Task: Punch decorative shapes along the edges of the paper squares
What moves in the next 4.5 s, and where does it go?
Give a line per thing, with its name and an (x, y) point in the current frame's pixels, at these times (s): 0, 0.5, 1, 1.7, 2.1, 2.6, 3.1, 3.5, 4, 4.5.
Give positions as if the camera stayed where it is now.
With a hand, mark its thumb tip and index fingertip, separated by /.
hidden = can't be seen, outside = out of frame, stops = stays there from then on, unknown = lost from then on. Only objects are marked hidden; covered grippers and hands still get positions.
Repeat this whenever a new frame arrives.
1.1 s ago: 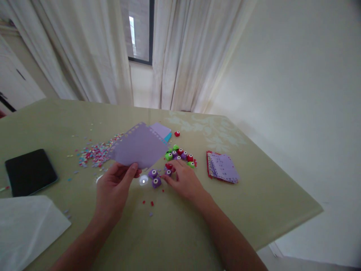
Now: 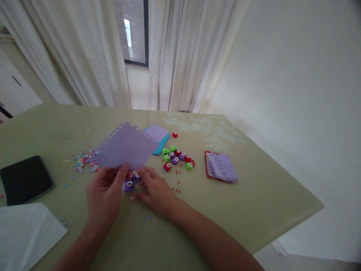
purple paper square with punched edges: (126, 148) (137, 151) (137, 151) (143, 154) (147, 156) (151, 158) (152, 158) (152, 158) (149, 155) (143, 155)
red craft punch: (168, 167) (165, 172) (156, 174) (155, 174) (154, 175) (153, 179) (153, 179) (152, 180) (152, 179) (159, 180)
purple craft punch: (129, 175) hidden hidden hidden (123, 152) stops
purple craft punch: (129, 186) hidden hidden hidden (119, 168) stops
left hand: (129, 165)/(125, 168) (137, 169)/(133, 172) (139, 169)/(135, 171) (144, 172)/(138, 177) (146, 174)/(143, 176) (147, 174)/(142, 181) (148, 173)/(143, 181) (148, 173)/(144, 181) (145, 171)/(141, 178) (138, 168)/(135, 173)
right hand: (132, 193)/(134, 170) (163, 175)/(162, 170) (149, 180)/(155, 172) (150, 181)/(154, 172) (151, 175)/(154, 175) (151, 175)/(154, 179) (150, 174)/(153, 180) (150, 174)/(153, 180) (151, 176)/(153, 180) (150, 184)/(155, 183)

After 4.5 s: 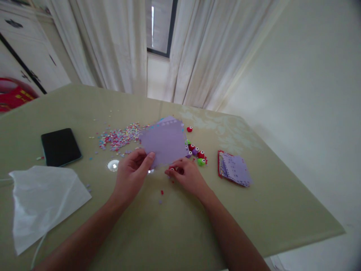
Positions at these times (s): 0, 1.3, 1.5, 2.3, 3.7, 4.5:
purple paper square with punched edges: (164, 142) (164, 142) (161, 141) (164, 143) (170, 148) (169, 147)
left hand: (159, 154)/(154, 158) (160, 156)/(153, 155) (158, 155)/(152, 155) (161, 157)/(155, 158) (164, 160)/(160, 162) (165, 160)/(159, 165)
right hand: (164, 171)/(169, 172) (169, 168)/(168, 165) (168, 172)/(169, 164) (169, 167)/(166, 163) (173, 160)/(170, 170) (173, 161)/(169, 169)

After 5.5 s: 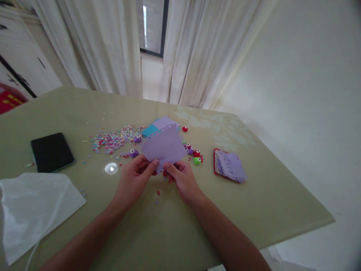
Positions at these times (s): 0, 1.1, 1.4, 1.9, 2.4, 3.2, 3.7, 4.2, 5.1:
purple paper square with punched edges: (164, 148) (158, 144) (159, 144) (157, 142) (154, 139) (155, 140) (158, 142) (159, 143) (163, 146)
purple craft punch: (166, 166) (181, 162) (175, 165) stops
green craft punch: (196, 160) hidden hidden (196, 159) (183, 154) (167, 163) stops
left hand: (161, 161)/(157, 165) (153, 156)/(148, 161) (153, 157)/(147, 161) (152, 157)/(145, 162) (156, 158)/(147, 161) (155, 160)/(151, 160) (155, 159)/(150, 160) (158, 161)/(153, 162) (161, 162)/(156, 166)
right hand: (163, 162)/(164, 173) (171, 161)/(173, 165) (175, 158)/(173, 163) (194, 164)/(194, 159) (178, 157)/(180, 148) (160, 169)/(164, 160) (164, 167)/(165, 161) (166, 163)/(165, 162) (163, 162)/(163, 169)

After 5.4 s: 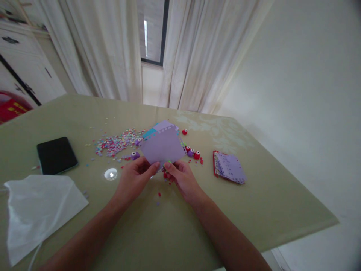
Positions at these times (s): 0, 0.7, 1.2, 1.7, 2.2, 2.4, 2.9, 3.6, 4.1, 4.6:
purple paper square with punched edges: (163, 148) (163, 147) (161, 147) (158, 144) stops
green craft punch: (168, 165) (170, 163) (169, 164) (174, 162) (172, 162) (173, 161) (173, 162) (173, 162) (176, 159) (173, 162)
right hand: (164, 163)/(164, 170) (163, 163)/(164, 166) (167, 162)/(167, 169) (176, 156)/(175, 164) (171, 160)/(170, 166) (173, 158)/(171, 164) (172, 159)/(171, 165) (171, 159)/(170, 166) (175, 156)/(172, 160) (170, 160)/(167, 163)

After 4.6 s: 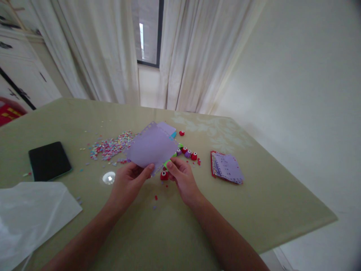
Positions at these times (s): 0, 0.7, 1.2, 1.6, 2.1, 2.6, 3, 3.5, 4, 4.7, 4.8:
purple paper square with punched edges: (152, 147) (155, 148) (156, 150) (156, 150) (157, 151) (151, 148) (148, 147) (151, 149) (162, 147) (158, 148) (155, 146)
green craft punch: (168, 164) (169, 164) (165, 167) (166, 166) (167, 166) (165, 166) (172, 163) (181, 166) (179, 168) stops
left hand: (156, 166)/(151, 173) (157, 167)/(151, 173) (157, 168)/(153, 174) (158, 169)/(155, 174) (158, 169)/(156, 173) (156, 166)/(151, 173) (152, 164)/(148, 172) (143, 161)/(136, 171) (159, 157)/(152, 163) (152, 157)/(147, 165) (150, 156)/(145, 165)
right hand: (166, 162)/(163, 165) (163, 164)/(164, 168) (163, 165)/(162, 172) (163, 164)/(164, 171) (160, 165)/(163, 171) (163, 163)/(164, 172) (171, 157)/(170, 159) (173, 167)/(176, 165) (202, 159)/(199, 160) (196, 162)/(196, 159) (193, 165)/(192, 161)

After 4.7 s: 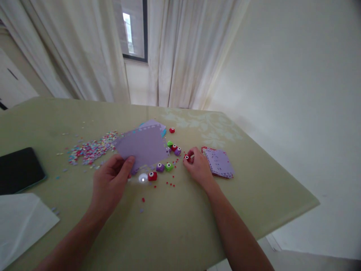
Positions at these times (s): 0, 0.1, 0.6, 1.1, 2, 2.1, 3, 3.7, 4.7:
purple paper square with punched edges: (142, 148) (139, 146) (137, 144) (141, 148) (150, 152) (151, 153) (151, 152) (152, 153) (148, 150)
red craft punch: (188, 158) (186, 159) (164, 164) (161, 167) (156, 171) stops
left hand: (136, 158)/(131, 167) (134, 158)/(129, 167) (133, 158)/(130, 162) (135, 159)/(133, 164) (145, 165)/(140, 175) (147, 165)/(142, 173) (148, 166)/(146, 168) (148, 166)/(145, 171) (146, 163)/(142, 167)
right hand: (186, 159)/(186, 156) (183, 162)/(182, 158) (159, 167)/(159, 161) (161, 165)/(158, 163) (154, 173)/(155, 175) (154, 172)/(155, 175) (156, 169)/(157, 176) (156, 168)/(159, 177) (154, 173)/(154, 176)

